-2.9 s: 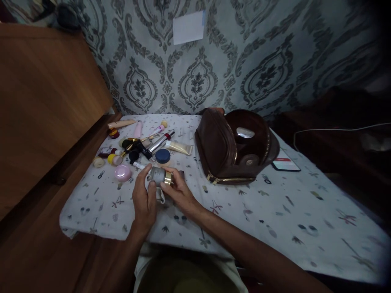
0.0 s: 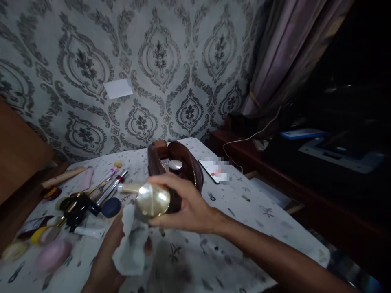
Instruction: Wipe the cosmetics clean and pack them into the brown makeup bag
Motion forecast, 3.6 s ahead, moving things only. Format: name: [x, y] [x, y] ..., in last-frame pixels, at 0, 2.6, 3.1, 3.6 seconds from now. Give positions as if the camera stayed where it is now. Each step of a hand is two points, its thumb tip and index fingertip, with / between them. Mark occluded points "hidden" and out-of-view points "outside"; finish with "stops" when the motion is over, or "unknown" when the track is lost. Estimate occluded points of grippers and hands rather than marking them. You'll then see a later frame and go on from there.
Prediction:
frosted jar with gold lid: [153, 200] [163, 153] stops
white wipe: [131, 243] hidden [163, 198] [133, 247]
right hand: [148, 224]/[145, 182] [165, 156]/[165, 154] [167, 136]/[178, 147] [148, 224]/[137, 228]

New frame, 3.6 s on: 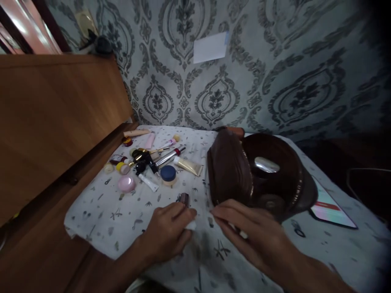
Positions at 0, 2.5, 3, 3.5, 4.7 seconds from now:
white wipe: [191, 225] hidden hidden [160, 227] [156, 218]
beige jar with navy lid: [168, 175] hidden [157, 224] [168, 206] [172, 210]

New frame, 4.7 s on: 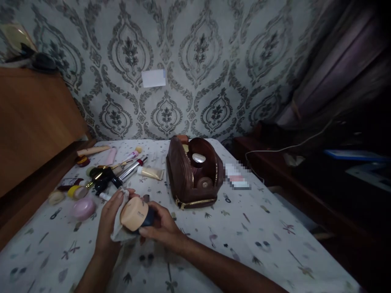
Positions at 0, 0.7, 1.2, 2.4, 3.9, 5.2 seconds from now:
white wipe: [120, 223] [132, 232] [133, 238] [140, 225] [200, 169] [200, 166]
beige jar with navy lid: [137, 215] [141, 214] [143, 217] [161, 206] [194, 148] [189, 155]
left hand: [124, 195]/[128, 194] [134, 193]/[142, 196] [136, 198]/[138, 198] [139, 190]/[145, 186] [195, 169]/[201, 162] [197, 165]/[201, 159]
right hand: [138, 235]/[140, 213] [143, 225]/[139, 201] [134, 234]/[142, 199] [164, 218]/[156, 192] [196, 153]/[192, 147] [198, 141]/[197, 144]

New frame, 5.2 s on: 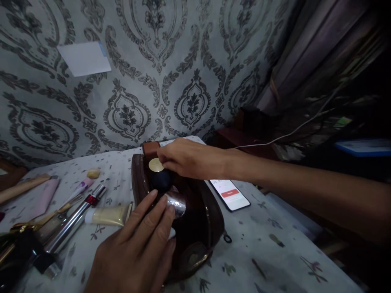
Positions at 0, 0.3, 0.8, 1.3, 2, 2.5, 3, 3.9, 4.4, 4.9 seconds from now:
white wipe: [171, 234] [169, 238] outside hidden hidden hidden hidden outside outside outside
left hand: [166, 233]/[173, 209] [168, 238]/[178, 210] outside/[143, 262] unknown
right hand: [166, 164]/[165, 168] [180, 164]/[181, 172] [217, 273]/[213, 283] outside outside outside unknown

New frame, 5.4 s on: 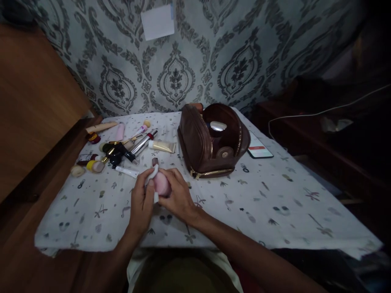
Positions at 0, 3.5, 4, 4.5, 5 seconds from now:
round pink jar: [161, 183] [203, 111] stops
right hand: [159, 192]/[156, 170] [207, 112]/[202, 108] [208, 112]/[202, 107] [217, 97]/[212, 93] [244, 101]/[238, 101]

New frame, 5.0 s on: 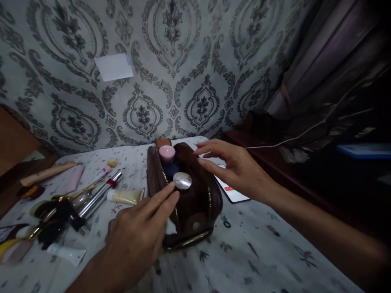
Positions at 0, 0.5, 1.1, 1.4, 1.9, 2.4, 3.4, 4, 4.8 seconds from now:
white wipe: hidden hidden hidden hidden [47, 291] outside outside outside outside
jar with dark green lid: [45, 209] [45, 209] [40, 211] [38, 211] [64, 260] outside [97, 287] outside outside
left hand: [157, 214]/[178, 195] [122, 265]/[130, 258] [16, 218]/[24, 205] [39, 216]/[41, 206] [58, 287]/[74, 241] outside/[90, 276] [93, 272]/[116, 255] [63, 284]/[96, 288] [76, 270]/outside
right hand: [198, 160]/[192, 156] outside outside outside outside/[76, 245] outside/[83, 273] outside/[87, 268] outside/[82, 273] outside/[75, 289]

